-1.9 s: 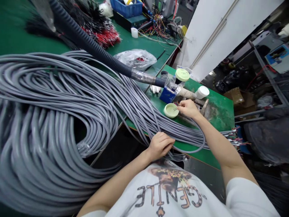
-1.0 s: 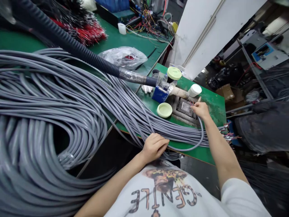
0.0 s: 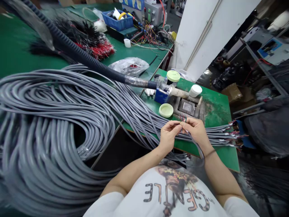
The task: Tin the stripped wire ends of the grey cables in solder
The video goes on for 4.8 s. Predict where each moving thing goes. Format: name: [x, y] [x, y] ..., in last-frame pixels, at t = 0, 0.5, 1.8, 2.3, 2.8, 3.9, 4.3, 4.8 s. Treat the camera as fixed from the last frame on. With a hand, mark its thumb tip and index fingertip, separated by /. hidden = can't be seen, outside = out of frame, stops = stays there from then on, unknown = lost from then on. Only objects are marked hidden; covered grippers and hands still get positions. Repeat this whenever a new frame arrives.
grey cable with stripped wire ends: [199, 148] [199, 151] [185, 158] [183, 156] [179, 146] [196, 102] [205, 100] [211, 105]
left hand: [181, 126]/[181, 123] [186, 130]/[184, 123] [184, 146]/[186, 147] [181, 143]/[182, 145] [169, 130]/[174, 131] [162, 136]/[165, 132] stops
right hand: [180, 123]/[184, 129] [192, 130]/[190, 120] [178, 130]/[178, 135] [177, 130]/[179, 134] [182, 136]/[177, 130] [175, 99]/[173, 100] [185, 97]/[183, 96] [199, 98]/[197, 99]

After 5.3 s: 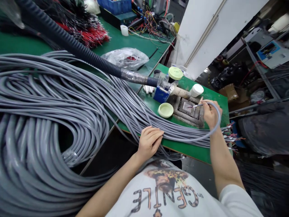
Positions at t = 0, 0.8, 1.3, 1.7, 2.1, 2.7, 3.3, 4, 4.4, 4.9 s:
grey cable with stripped wire ends: [217, 110] [197, 169] [199, 168] [190, 165] [187, 166] hidden hidden [223, 157] stops
grey cable with stripped wire ends: hidden hidden hidden hidden hidden hidden [189, 166] [216, 181] [212, 172] [212, 163]
left hand: [160, 138]/[164, 134] [181, 141]/[185, 143] [182, 141]/[186, 144] [179, 146]/[184, 144] [186, 145]/[185, 155] [197, 158]/[200, 150] [203, 158]/[203, 151] [205, 166]/[204, 165] [210, 150]/[204, 148] [202, 144]/[198, 144]
right hand: [204, 104]/[201, 103] [189, 160]/[187, 156] [190, 160]/[188, 155] [186, 163]/[184, 160] [185, 168]/[180, 168] [207, 180]/[205, 171] [199, 169]/[194, 165] [220, 168]/[211, 165] [208, 159]/[200, 162] [203, 152]/[197, 148]

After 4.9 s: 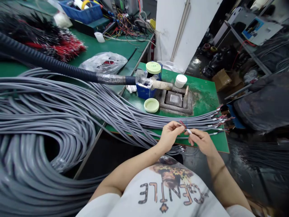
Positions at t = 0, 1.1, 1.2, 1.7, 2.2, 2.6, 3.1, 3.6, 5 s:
grey cable with stripped wire ends: [198, 143] [180, 121] [177, 119] [180, 124] [179, 125] [193, 116] [193, 119] [185, 121] [193, 116]
left hand: [185, 128]/[183, 129] [166, 120]/[167, 121] [163, 119]/[164, 120] [159, 129]/[162, 127] stops
right hand: [189, 135]/[185, 133] [169, 119]/[168, 120] [166, 117]/[165, 119] [154, 101]/[158, 105] [154, 101]/[157, 104] [177, 95]/[179, 97] [179, 97]/[182, 98] [164, 97]/[167, 100] [180, 96]/[182, 98]

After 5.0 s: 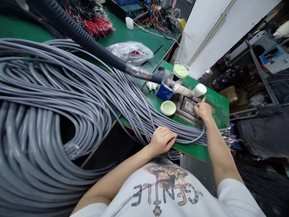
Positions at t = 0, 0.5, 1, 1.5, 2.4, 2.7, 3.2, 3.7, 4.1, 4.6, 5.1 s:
grey cable with stripped wire ends: [204, 130] [209, 133] [207, 149] [204, 132] [208, 149] [211, 151] [205, 150] [201, 147] [198, 147] [207, 113] [194, 107]
left hand: [175, 138]/[177, 137] [176, 136]/[178, 135] [189, 122]/[186, 121] [183, 119]/[183, 120] [195, 134]/[197, 137] [197, 138]/[197, 138] [190, 134]/[192, 133] [186, 129]/[188, 133] [182, 125]/[187, 126] [174, 133]/[176, 131] [174, 135]/[176, 132]
right hand: [196, 106]/[197, 108] [198, 109]/[198, 114] [192, 119]/[193, 125] [191, 128]/[190, 130] [198, 132]/[193, 124] [195, 125]/[191, 129] [189, 128]/[187, 124] [190, 127]/[187, 124] [190, 136]/[185, 132] [195, 106]/[190, 104] [180, 100]/[177, 99]

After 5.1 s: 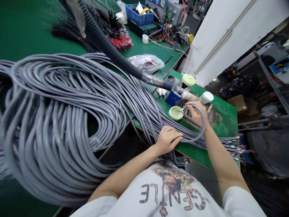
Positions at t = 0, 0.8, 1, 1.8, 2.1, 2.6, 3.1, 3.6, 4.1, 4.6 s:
grey cable with stripped wire ends: [202, 113] [219, 115] [218, 116] [221, 119] [215, 159] [198, 163] [198, 165] [202, 167] [207, 170] [204, 171]
left hand: [181, 138]/[183, 136] [180, 138]/[183, 136] [180, 138]/[183, 136] [180, 138]/[183, 136] [187, 137]/[191, 141] [187, 142]/[192, 147] [188, 143]/[193, 147] [192, 145]/[193, 147] [195, 146]/[195, 152] [189, 138]/[185, 139]
right hand: [188, 106]/[185, 105] [210, 109]/[208, 107] [212, 110]/[210, 109] [213, 113]/[210, 111] [202, 146]/[198, 144] [196, 163]/[187, 160] [196, 164]/[187, 161] [197, 164]/[190, 161] [199, 152]/[193, 158] [191, 147]/[190, 158]

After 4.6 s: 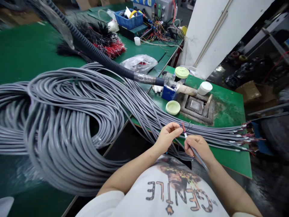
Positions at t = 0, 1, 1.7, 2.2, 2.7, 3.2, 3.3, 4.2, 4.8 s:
grey cable with stripped wire ends: [200, 160] [197, 153] [200, 123] [197, 121] [214, 124] [213, 125] [218, 125] [218, 154] hidden
left hand: [183, 129]/[180, 131] [178, 126]/[175, 128] [179, 131]/[179, 130] [179, 132]/[178, 131] [177, 132]/[178, 131] [177, 132]/[178, 131] [177, 132]/[178, 131] [205, 151]/[204, 151] [198, 142]/[196, 142]
right hand: [186, 138]/[186, 149] [180, 125]/[182, 127] [178, 105]/[180, 107] [178, 104]/[179, 107] [203, 105]/[204, 108] [203, 105]/[204, 108] [208, 105]/[208, 107] [224, 171]/[212, 166] [214, 133]/[205, 133]

